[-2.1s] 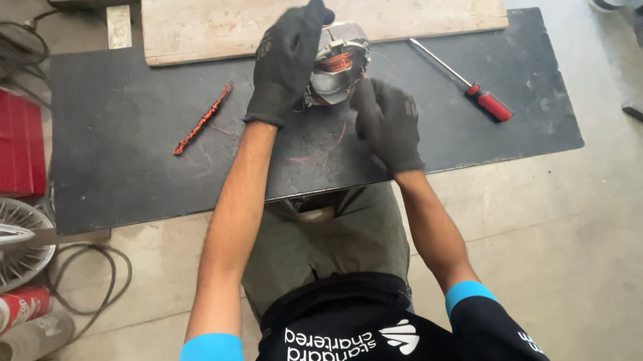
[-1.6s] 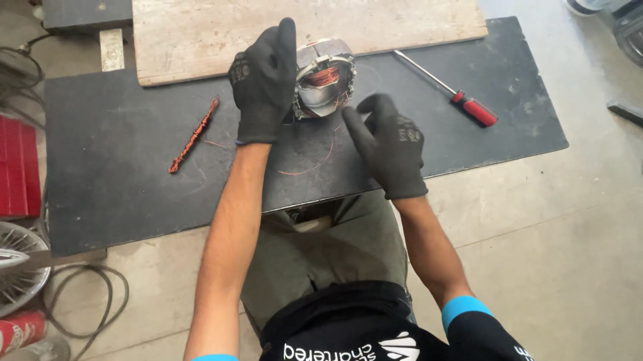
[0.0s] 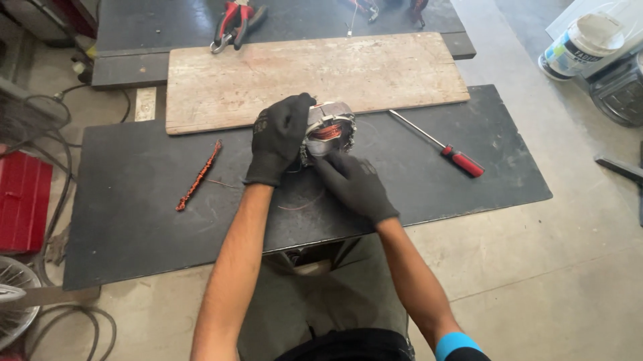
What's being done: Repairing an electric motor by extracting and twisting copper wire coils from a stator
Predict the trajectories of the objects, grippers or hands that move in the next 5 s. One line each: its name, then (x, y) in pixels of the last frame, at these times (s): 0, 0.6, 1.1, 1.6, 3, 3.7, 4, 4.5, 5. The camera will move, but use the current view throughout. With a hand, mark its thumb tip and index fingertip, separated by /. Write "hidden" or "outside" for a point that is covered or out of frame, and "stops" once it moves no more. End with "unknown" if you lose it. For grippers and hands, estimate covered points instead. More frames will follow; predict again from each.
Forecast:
metal motor stator with copper windings: (329, 130) (327, 144) stops
twisted copper wire bundle: (199, 178) (199, 178) hidden hidden (215, 184) outside (367, 328) (341, 272) (340, 288)
left hand: (309, 94)/(315, 102) (215, 163)/(229, 128) (195, 227)/(196, 195) (187, 201)/(180, 184) (197, 206)/(194, 208) outside/(383, 343) (373, 347)/(390, 311) (358, 284)/(365, 276) (346, 292)/(352, 284)
right hand: (317, 160)/(322, 168) (602, 226)/(564, 192) (484, 140)/(470, 132) (476, 134)/(461, 126) (373, 264)/(366, 254) outside (399, 329)/(426, 352) (376, 281)/(362, 256) (374, 303)/(361, 303)

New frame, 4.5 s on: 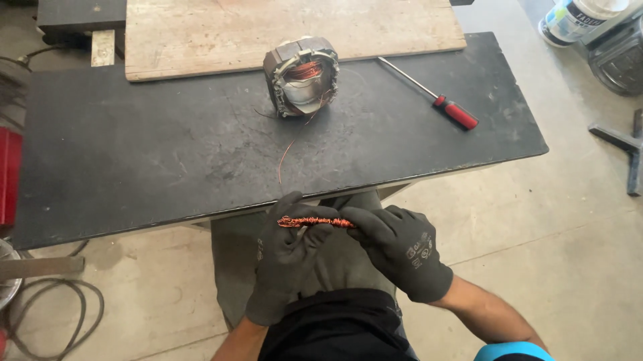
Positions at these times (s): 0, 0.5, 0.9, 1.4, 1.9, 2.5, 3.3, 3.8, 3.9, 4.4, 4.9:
twisted copper wire bundle: (318, 222) (317, 237) (313, 240) (334, 273) (341, 229) (326, 245) (305, 244) stops
left hand: (334, 232)/(343, 223) (323, 243)/(329, 233) (325, 261)/(328, 243) (326, 272)/(330, 271) (343, 259)/(323, 237) (343, 274)/(350, 264) (326, 264)/(331, 254) stops
right hand: (357, 232)/(340, 205) (354, 254)/(340, 255) (354, 246)/(342, 230) (369, 288)/(343, 260) (364, 270)/(363, 264) (361, 282)/(355, 288) (351, 274)/(359, 293) (344, 277)/(347, 268) (348, 273)/(353, 279) (344, 262)/(351, 279) (347, 269)/(374, 294)

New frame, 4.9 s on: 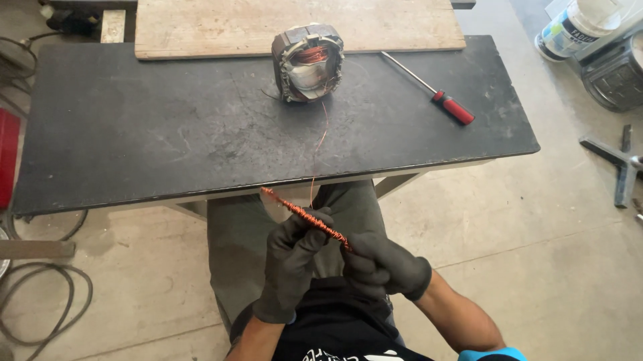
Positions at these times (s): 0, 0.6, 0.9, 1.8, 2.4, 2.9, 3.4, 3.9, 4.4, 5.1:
twisted copper wire bundle: (306, 217) (298, 236) (302, 265) (288, 278) (290, 271) (286, 263) (284, 267) (285, 260) (284, 261) (299, 236)
left hand: (323, 230)/(328, 222) (324, 244)/(329, 242) (330, 279)/(333, 278) (320, 294)/(330, 286) (316, 279)/(327, 276) (313, 270)/(318, 266) (314, 275)/(322, 273) (313, 270)/(320, 264) (311, 270)/(322, 264) (317, 240)/(327, 242)
right hand: (344, 241)/(370, 265) (337, 262)/(342, 261) (350, 283)/(370, 298) (347, 288)/(360, 303) (344, 283)/(346, 293) (329, 283)/(323, 263) (335, 271)/(353, 297) (338, 274)/(342, 294) (341, 270)/(348, 279) (283, 126)/(282, 91)

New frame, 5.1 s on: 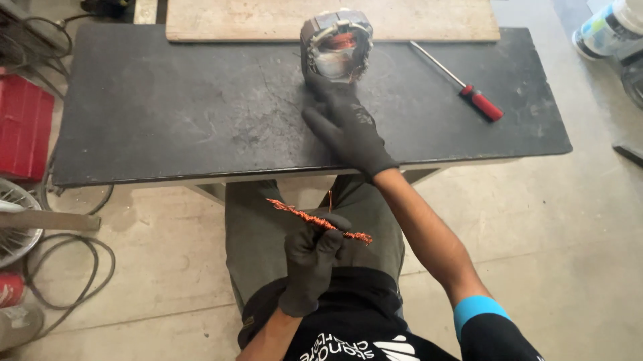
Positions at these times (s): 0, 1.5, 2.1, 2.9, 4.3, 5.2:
metal motor stator with copper windings: (337, 48) (333, 62) stops
twisted copper wire bundle: (318, 222) (309, 246) (312, 255) (307, 254) stops
left hand: (336, 227)/(346, 229) (341, 260)/(348, 258) (340, 266)/(347, 264) (339, 266)/(347, 266) (339, 259)/(345, 266) (338, 261)/(346, 264)
right hand: (308, 113)/(308, 77) (361, 267)/(360, 275) (360, 278)/(362, 274) (366, 273)/(358, 264) (353, 275)/(357, 272) (355, 270)/(338, 258)

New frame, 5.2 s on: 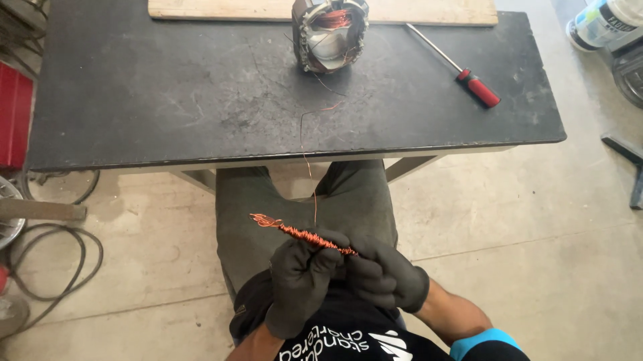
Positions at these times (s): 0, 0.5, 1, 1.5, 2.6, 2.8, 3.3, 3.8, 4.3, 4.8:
twisted copper wire bundle: (303, 235) (302, 230) (299, 225) (300, 227) (294, 226) (295, 228) (296, 226) (295, 223) (296, 229) (297, 222)
left hand: (332, 245)/(341, 249) (334, 243)/(337, 251) (326, 230)/(336, 231) (333, 238)/(340, 236) (328, 237)/(335, 236) (328, 238)/(337, 240) (330, 243)/(324, 256) (323, 236)/(329, 230) (328, 240)/(337, 242) (329, 236)/(337, 235)
right hand: (349, 256)/(332, 244) (357, 247)/(347, 242) (336, 251)/(346, 240) (345, 248)/(311, 227) (343, 247)/(316, 229) (343, 241)/(348, 263) (351, 249)/(330, 232) (336, 253)/(335, 251) (343, 248)/(308, 229) (346, 249)/(325, 228)

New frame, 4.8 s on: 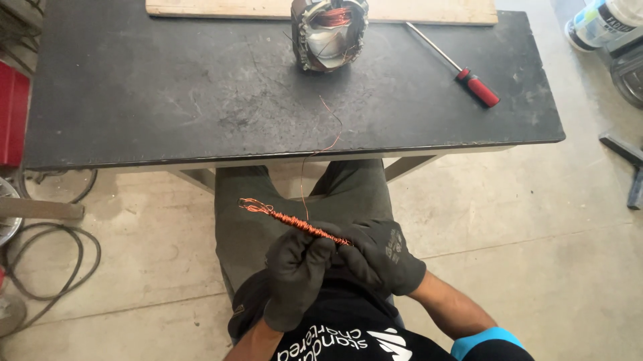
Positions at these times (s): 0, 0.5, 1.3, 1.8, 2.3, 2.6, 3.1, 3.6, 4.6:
twisted copper wire bundle: (295, 222) (291, 227) (292, 212) (291, 209) (285, 216) (288, 217) (292, 229) (292, 216) (289, 214)
left hand: (328, 236)/(336, 235) (328, 234)/(335, 232) (324, 229)/(328, 227) (330, 237)/(339, 235) (323, 230)/(330, 228) (325, 228)/(332, 226) (333, 242)/(338, 241) (329, 232)/(336, 228) (328, 224)/(333, 222)
right hand: (344, 249)/(324, 227) (337, 252)/(338, 245) (339, 244)/(331, 227) (343, 248)/(329, 236) (337, 242)/(336, 228) (337, 247)/(343, 226) (342, 238)/(375, 269) (341, 241)/(339, 228) (340, 236)/(333, 223)

